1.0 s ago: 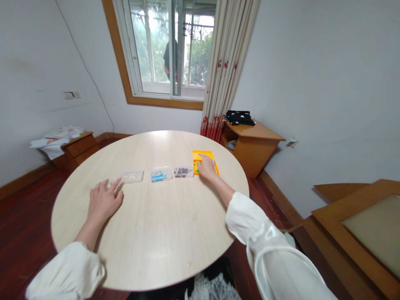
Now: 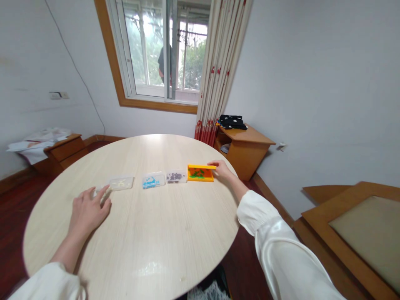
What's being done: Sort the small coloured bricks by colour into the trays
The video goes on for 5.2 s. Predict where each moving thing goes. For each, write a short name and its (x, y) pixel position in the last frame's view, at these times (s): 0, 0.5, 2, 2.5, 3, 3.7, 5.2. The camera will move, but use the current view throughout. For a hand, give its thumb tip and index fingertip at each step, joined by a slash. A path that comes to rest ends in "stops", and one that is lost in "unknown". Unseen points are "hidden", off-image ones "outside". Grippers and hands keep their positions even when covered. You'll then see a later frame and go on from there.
clear box of purple bricks: (176, 177) (176, 177) (174, 176) (183, 175) (204, 175) stops
clear box for blue bricks: (153, 180) (153, 180) (153, 180) (153, 180) (153, 180) (151, 181) (204, 171)
right hand: (212, 168)/(207, 165) (197, 168)/(198, 160) (175, 185)/(172, 170) (182, 182)/(183, 170) (203, 178)/(203, 169) (153, 192)/(147, 174) (202, 177)/(205, 162)

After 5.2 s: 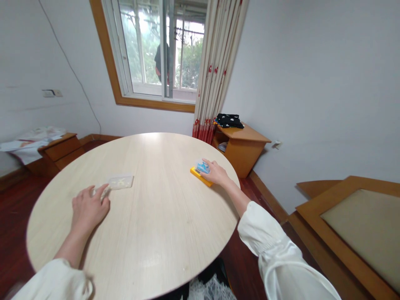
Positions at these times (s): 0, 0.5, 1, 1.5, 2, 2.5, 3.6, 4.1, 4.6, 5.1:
clear box for cream bricks: (121, 182) (121, 182) (127, 187) (201, 157) (206, 163) stops
small clear box with white label: (101, 192) (101, 192) (106, 194) (106, 193) (106, 192) (116, 192) (192, 153) (210, 159) stops
left hand: (105, 195)/(104, 185) (107, 197)/(111, 185) (113, 196)/(112, 186) (111, 193)/(103, 183) (110, 193)/(104, 185) (115, 196)/(112, 188) (119, 200)/(115, 189) (118, 200)/(115, 190) (108, 200)/(103, 212) (158, 205)/(152, 190)
right hand: (201, 173)/(204, 159) (182, 172)/(182, 154) (132, 196)/(130, 182) (202, 162)/(201, 151) (206, 169)/(206, 158) (206, 167)/(213, 151) (193, 159)/(191, 148) (209, 162)/(208, 155) (189, 180)/(193, 190) (166, 203)/(167, 187)

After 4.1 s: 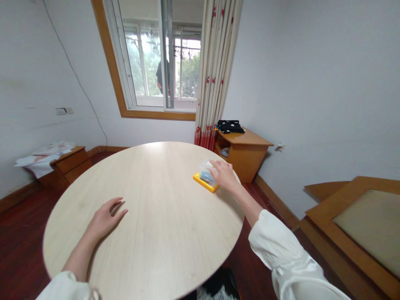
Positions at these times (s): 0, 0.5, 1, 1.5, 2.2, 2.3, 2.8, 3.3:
small clear box with white label: (211, 166) (210, 166) (210, 166) (210, 166) (210, 166) (210, 166) (208, 165) (153, 183)
left hand: (126, 209)/(122, 200) (116, 208)/(112, 221) (163, 213)/(157, 198) (162, 213)/(157, 198) (126, 202)/(120, 216) (122, 204)/(111, 219) (137, 185)/(129, 195) (151, 178)/(158, 177)
right hand: (211, 169)/(210, 162) (192, 187)/(196, 197) (171, 210)/(171, 194) unknown

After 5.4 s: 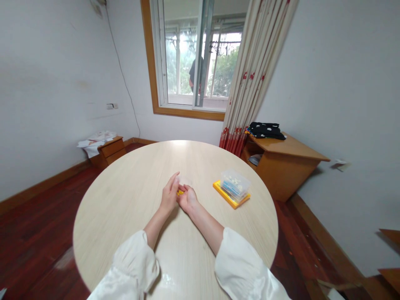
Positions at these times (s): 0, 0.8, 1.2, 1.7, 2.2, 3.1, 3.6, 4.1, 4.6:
clear box for cream bricks: (234, 182) (234, 182) (234, 182) (234, 182) (234, 182) (234, 182) (234, 182) (230, 177) (169, 179)
small clear box with white label: (179, 184) (145, 184) (145, 187) (136, 189) (132, 191) stops
bunch of small yellow bricks: (181, 193) hidden hidden hidden (173, 209) stops
left hand: (178, 180)/(179, 174) (144, 180)/(144, 178) (138, 184)/(137, 178) (131, 189)/(130, 185) (128, 188)/(119, 181) (131, 182)/(114, 174) (136, 181)/(132, 187) (147, 180)/(142, 188) (158, 175)/(174, 173)
right hand: (182, 185)/(179, 182) (178, 183)/(184, 192) (174, 189)/(181, 195) (174, 198)/(180, 199) (173, 199)/(176, 200) (178, 181)/(168, 180) (194, 172)/(192, 167) (226, 178)/(230, 168) (164, 186)/(167, 173)

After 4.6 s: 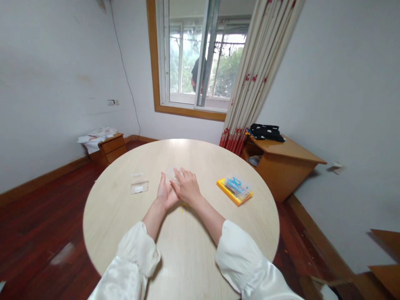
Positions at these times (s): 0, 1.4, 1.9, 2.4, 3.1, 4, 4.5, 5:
clear box for cream bricks: (176, 176) (179, 181) (189, 181) (175, 177) (165, 178) (169, 180) (182, 178) (171, 182)
bunch of small cream bricks: hidden (179, 184) hidden hidden (188, 191) (186, 196) (185, 200) (185, 200)
left hand: (165, 172)/(180, 170) (167, 174)/(175, 169) (187, 184)/(188, 173) (164, 177)/(170, 165) (149, 175)/(161, 170) (159, 175)/(168, 170) (167, 184)/(170, 175) (171, 186)/(172, 190)
right hand: (171, 182)/(174, 170) (189, 172)/(179, 177) (181, 174)/(174, 175) unknown

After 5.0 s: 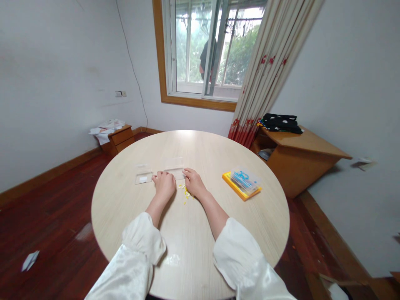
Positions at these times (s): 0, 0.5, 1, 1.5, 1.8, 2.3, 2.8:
clear box for blue bricks: (244, 179) (244, 179) (240, 176) (195, 166) (176, 171) (173, 171) (172, 174)
clear box for cream bricks: (175, 173) (168, 170) (164, 168) stops
bunch of small blue bricks: hidden hidden hidden (197, 168) (179, 171) (174, 173) (176, 175)
left hand: (175, 178)/(176, 182) (166, 177)/(166, 174) (163, 173)/(161, 167) (175, 163)/(184, 165) (171, 166)/(179, 163) (170, 168)/(176, 165) (170, 168)/(176, 164)
right hand: (187, 178)/(179, 172) (189, 177)/(181, 172) (234, 176)/(243, 164) (191, 171)/(196, 158) (172, 178)/(175, 166) (170, 177)/(172, 167) (170, 176)/(170, 168)

